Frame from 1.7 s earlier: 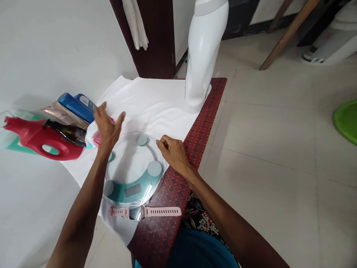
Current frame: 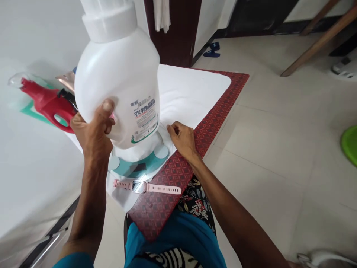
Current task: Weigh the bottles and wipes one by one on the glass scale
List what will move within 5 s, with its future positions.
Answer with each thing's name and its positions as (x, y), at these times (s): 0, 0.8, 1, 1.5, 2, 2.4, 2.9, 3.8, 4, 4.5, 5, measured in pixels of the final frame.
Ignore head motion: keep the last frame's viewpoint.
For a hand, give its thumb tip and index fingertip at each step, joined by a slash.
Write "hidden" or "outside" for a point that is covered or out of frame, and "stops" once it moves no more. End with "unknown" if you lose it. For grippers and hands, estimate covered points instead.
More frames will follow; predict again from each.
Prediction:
white detergent bottle: (124, 86) (108, 116) (108, 116) (107, 78) (118, 70) (121, 59) (122, 66) stops
pack of wet wipes: (106, 113) (106, 113) (106, 113) (106, 113) (106, 113) (106, 113) (106, 113) (111, 118) (115, 118) (114, 115) (121, 116)
right hand: (167, 126)/(171, 134) (167, 128)/(171, 137) (167, 128)/(171, 137) (167, 126)/(171, 135) (167, 124)/(173, 135) (166, 126)/(172, 137) (160, 129)/(171, 138) (106, 124)/(112, 107) (113, 122)/(115, 106) (112, 125)/(119, 107) (122, 123)/(126, 102)

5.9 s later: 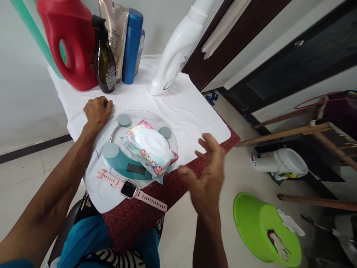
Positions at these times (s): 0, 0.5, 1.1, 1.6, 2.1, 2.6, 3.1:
white detergent bottle: (178, 48) (178, 48) (178, 48) (178, 48) (179, 53) (213, 55) (174, 106)
pack of wet wipes: (150, 149) (160, 142) (228, 128) (227, 134) stops
right hand: (176, 161)/(202, 132) (156, 154)/(175, 136) (220, 129)/(240, 132) (192, 85)/(202, 83) (177, 39)/(170, 60) (222, 57)/(210, 93) (186, 118)/(187, 149)

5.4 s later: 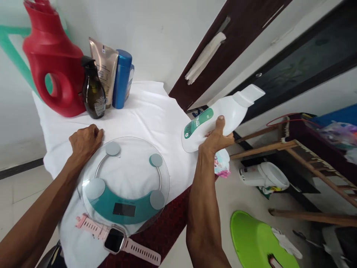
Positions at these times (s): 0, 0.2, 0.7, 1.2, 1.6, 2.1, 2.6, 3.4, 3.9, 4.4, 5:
beige squeeze tube: (105, 67) (105, 67) (105, 67) (105, 67) (111, 70) (110, 78) (124, 89) (163, 166) (166, 163) (189, 134) (199, 112)
right hand: (222, 117)/(217, 125) (218, 124)/(221, 130) (129, 90)/(144, 81) (110, 70)/(128, 68) (110, 72)/(128, 70) (114, 78)/(121, 83) (134, 79)/(138, 92) (159, 158)/(173, 175) (182, 192)/(181, 165) (186, 141)/(184, 146) (202, 112)/(203, 121)

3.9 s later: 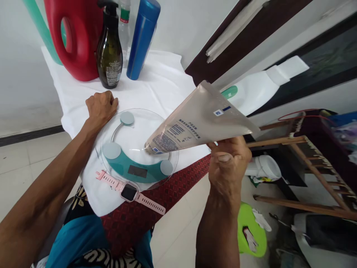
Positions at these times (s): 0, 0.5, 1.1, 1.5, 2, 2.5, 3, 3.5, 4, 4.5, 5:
beige squeeze tube: (198, 123) (223, 98) (228, 83) (211, 86) (218, 91) stops
dark green pump bottle: (109, 54) (109, 54) (109, 54) (109, 54) (109, 54) (128, 56) (155, 59) (169, 129) (170, 129) (171, 120) (195, 70)
right hand: (210, 151)/(206, 131) (215, 108)/(210, 115) (230, 85)/(228, 95) (213, 86)/(216, 89) (182, 62)/(217, 34) unknown

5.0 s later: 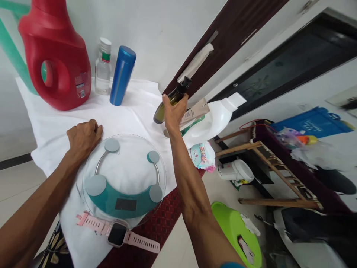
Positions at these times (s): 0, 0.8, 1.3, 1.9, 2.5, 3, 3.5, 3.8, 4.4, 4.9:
dark green pump bottle: (170, 102) (176, 108) stops
blue shampoo bottle: (122, 75) (122, 75) (122, 75) (131, 87) (167, 159) (159, 170) (167, 170) (173, 166) (205, 154) (205, 149)
left hand: (99, 128)/(96, 132) (98, 127)/(96, 133) (98, 128)/(98, 133) (97, 128)/(98, 132) (97, 128)/(96, 132) (98, 128)/(95, 131) (100, 127)/(94, 126) (98, 126)/(92, 124) (99, 126)/(93, 127) (98, 125)/(95, 128)
right hand: (164, 96)/(177, 91) (172, 98)/(193, 96) (117, 68)/(144, 64) (128, 74)/(139, 77) (165, 163)/(183, 165) (150, 192)/(167, 155) (145, 184)/(175, 157) (157, 173)/(182, 162) (204, 149)/(217, 144) (196, 162)/(224, 160)

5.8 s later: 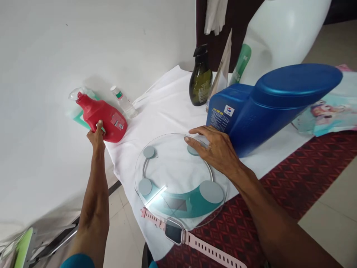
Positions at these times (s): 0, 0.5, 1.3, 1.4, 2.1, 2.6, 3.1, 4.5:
red detergent bottle: (103, 119) (92, 135) (144, 147) (144, 147) (146, 148) (152, 89) (177, 83) (179, 79)
left hand: (101, 121)/(101, 128) (89, 144)/(90, 160) (148, 166)/(136, 184) (148, 168)/(138, 184) (145, 174)/(140, 189) (142, 87)/(142, 119) (168, 84)/(174, 104) unknown
right hand: (184, 137)/(187, 136) (184, 137)/(187, 136) (187, 140)/(186, 141) (187, 141)/(186, 145) (265, 200)/(263, 235) (264, 202)/(272, 236) (257, 202)/(261, 231) (253, 195)/(259, 229)

